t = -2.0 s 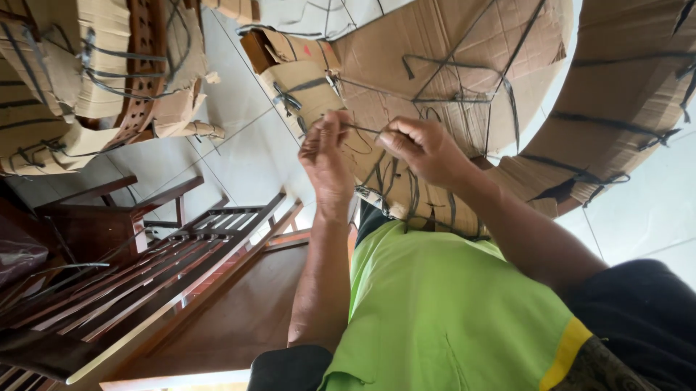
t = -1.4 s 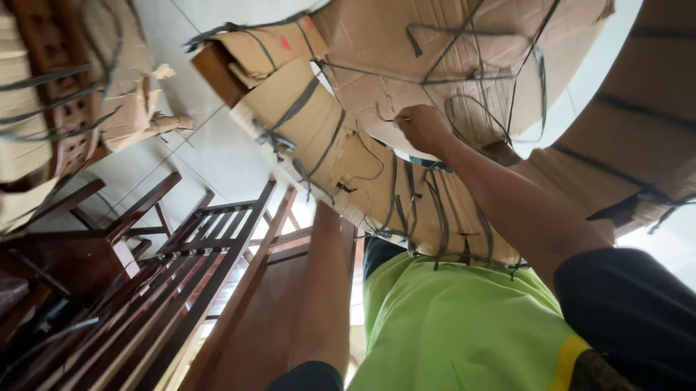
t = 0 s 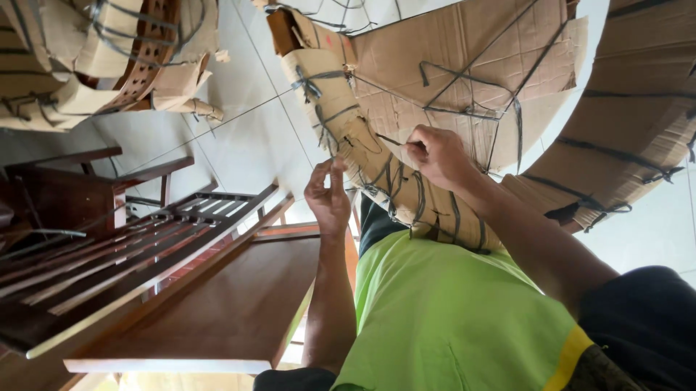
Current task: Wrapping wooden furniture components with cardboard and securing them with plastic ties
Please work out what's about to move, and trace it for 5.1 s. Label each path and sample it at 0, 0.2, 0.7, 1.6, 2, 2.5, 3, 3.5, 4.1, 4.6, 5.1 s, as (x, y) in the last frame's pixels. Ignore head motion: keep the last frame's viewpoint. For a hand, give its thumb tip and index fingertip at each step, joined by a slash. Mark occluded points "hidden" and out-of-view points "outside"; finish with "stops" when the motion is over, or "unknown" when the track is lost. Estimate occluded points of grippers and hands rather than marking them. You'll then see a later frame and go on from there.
short dark plastic tie: (383, 138) (363, 157) (347, 168) (335, 173) (334, 171) (350, 165) (352, 165) (352, 163) (355, 164) (335, 172) (337, 158)
left hand: (336, 162)/(346, 164) (348, 168)/(350, 164) (355, 168)/(358, 156) (334, 177)/(344, 176) (322, 174)/(334, 179) (315, 171)/(328, 173) (330, 157)/(339, 159) (339, 163)/(343, 154) (339, 163)/(341, 156) (347, 166)/(347, 161) (337, 164)/(345, 169)
right hand: (405, 149)/(411, 149) (381, 163)/(385, 161) (355, 164)/(349, 162) (345, 174)/(345, 173) (353, 164)/(346, 159) (383, 160)/(384, 160) (364, 163)/(366, 162) (364, 162)/(365, 161) (371, 166)/(372, 164) (338, 170)/(339, 171) (348, 158)/(345, 155)

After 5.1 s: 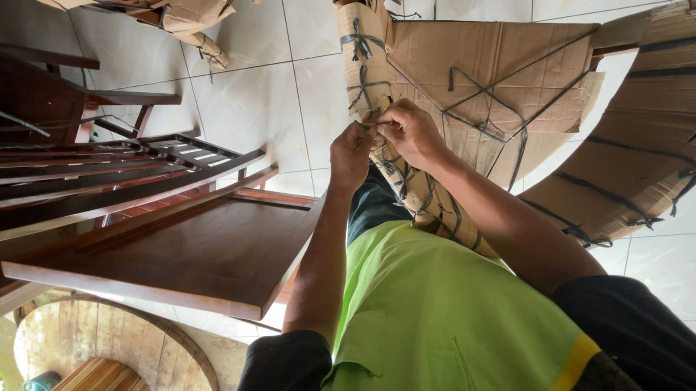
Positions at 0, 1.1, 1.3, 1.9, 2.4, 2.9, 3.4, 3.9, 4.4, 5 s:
short dark plastic tie: (372, 124) (371, 132) (372, 132) (369, 134) (375, 136) (385, 131) stops
long gray plastic tie: (500, 103) (500, 103) (500, 103) (500, 103) (500, 103) (500, 103) (500, 104) (426, 139) (420, 83) (440, 106)
left hand: (369, 130)/(375, 138) (364, 138)/(360, 131) (366, 138)/(369, 135) (366, 143)/(370, 143) (362, 147)/(354, 126) (392, 108)/(372, 106) (393, 116)/(368, 93) (422, 76)/(438, 85) (415, 2)/(439, 32) (435, 109)/(419, 117)
right hand: (382, 127)/(380, 124) (376, 138)/(377, 138) (375, 134)/(376, 135) (372, 136)/(374, 135) (403, 128)/(400, 131) (510, 130)/(506, 122) (495, 117)/(500, 102) (476, 177)/(468, 172) (479, 155)/(494, 137) (490, 113)/(489, 117)

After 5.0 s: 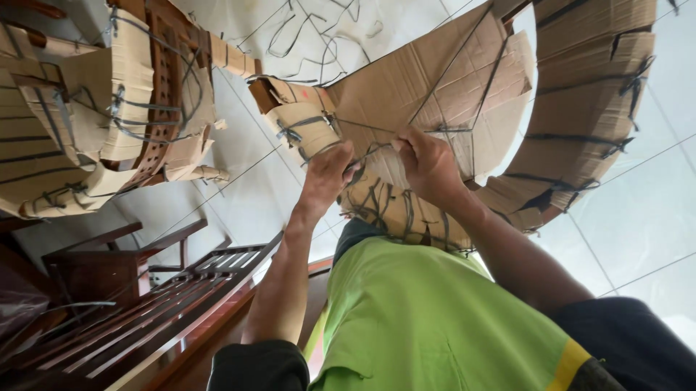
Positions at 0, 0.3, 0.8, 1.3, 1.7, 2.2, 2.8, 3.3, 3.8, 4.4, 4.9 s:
long gray plastic tie: (373, 149) (381, 148) (397, 127) (392, 128) (362, 135) (293, 145) (405, 149) (345, 146) (355, 141) (319, 140) (299, 153)
left hand: (360, 160)/(355, 170) (355, 175)/(350, 188) (302, 144)/(300, 169) (224, 108)/(217, 127) (166, 110)/(165, 128) (277, 137)/(274, 144) (270, 152)/(274, 160) (292, 174)/(290, 179) (283, 170)/(286, 173) (278, 140)/(285, 145) (293, 150)/(297, 138)
right hand: (400, 144)/(402, 146) (412, 129)/(411, 133) (524, 82)/(522, 89) (593, 128)/(596, 131) (587, 134)/(583, 140) (261, 145)/(268, 121) (441, 110)/(442, 114) (342, 137)/(343, 143) (372, 119)/(372, 129) (345, 133)/(349, 139) (290, 153)/(294, 151)

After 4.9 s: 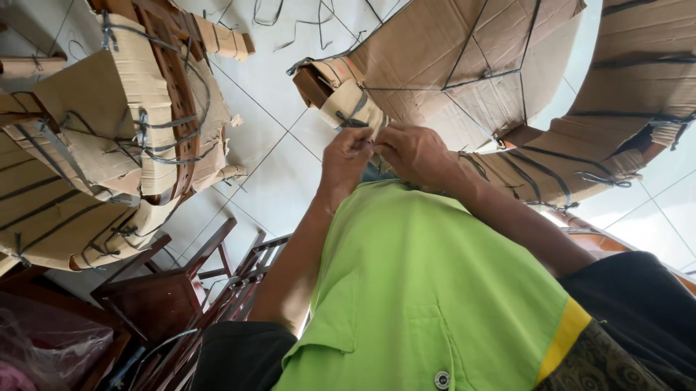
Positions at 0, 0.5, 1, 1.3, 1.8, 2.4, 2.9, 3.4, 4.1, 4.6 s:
long gray plastic tie: (372, 142) (357, 132) (348, 137) (344, 135) (341, 133) (331, 132) (349, 130) (356, 132) (357, 135) (362, 127)
left hand: (373, 143)/(374, 129) (356, 133)/(360, 129) (344, 126)/(354, 131) (345, 126)/(352, 137) (345, 123)/(357, 138) (349, 128)/(356, 149) (343, 146)/(335, 133) (356, 142)/(353, 139) (336, 160)/(338, 160) (361, 125)/(365, 122)
right hand: (378, 150)/(381, 146) (365, 126)/(357, 118) (365, 126)/(371, 126) (366, 132)/(365, 129) (364, 126)/(359, 124) (355, 143)/(344, 135) (363, 140)/(365, 138) (362, 128)/(367, 132) (386, 113)/(391, 118) (368, 122)/(375, 123)

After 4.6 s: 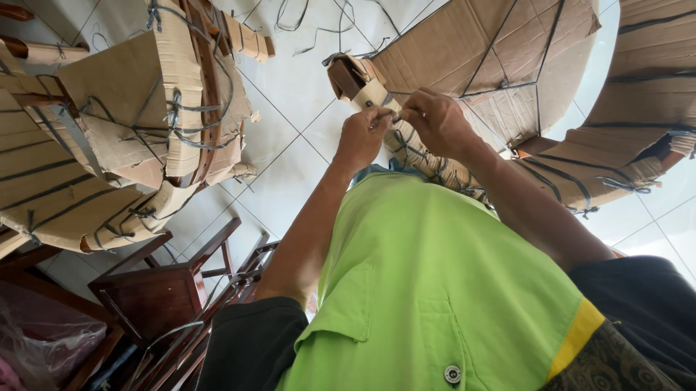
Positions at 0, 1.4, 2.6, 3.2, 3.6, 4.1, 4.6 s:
left hand: (393, 117)/(395, 116) (382, 108)/(376, 113) (383, 132)/(372, 100) (379, 127)/(379, 118) (386, 129)/(382, 124) (378, 136)/(376, 139) (351, 157)/(341, 151)
right hand: (401, 113)/(408, 115) (393, 127)/(389, 119) (389, 125)/(384, 118) (389, 123)/(391, 124) (388, 122)/(389, 126) (403, 116)/(405, 117) (434, 120)/(446, 97)

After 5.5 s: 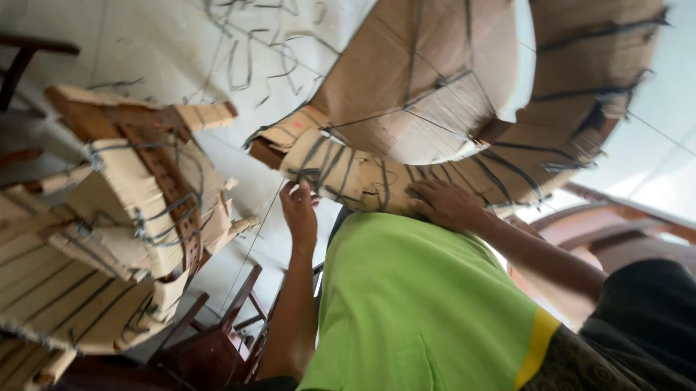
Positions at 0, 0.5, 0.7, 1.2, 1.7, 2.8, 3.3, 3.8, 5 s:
long gray plastic tie: (307, 36) (307, 36) (307, 36) (307, 36) (307, 36) (307, 36) (294, 50) (228, 22) outside
left hand: (304, 181)/(295, 184) (239, 249)/(219, 254) (165, 254)/(128, 270) (165, 256)/(148, 263) (124, 232)/(105, 230) (80, 77)/(47, 77) unknown
right hand: (409, 206)/(406, 188) (403, 197)/(399, 179) (424, 151)/(418, 149) (250, 168)/(246, 145) (219, 158)/(231, 133) (265, 60)/(271, 55) (273, 64)/(281, 53) (206, 54)/(205, 41) outside

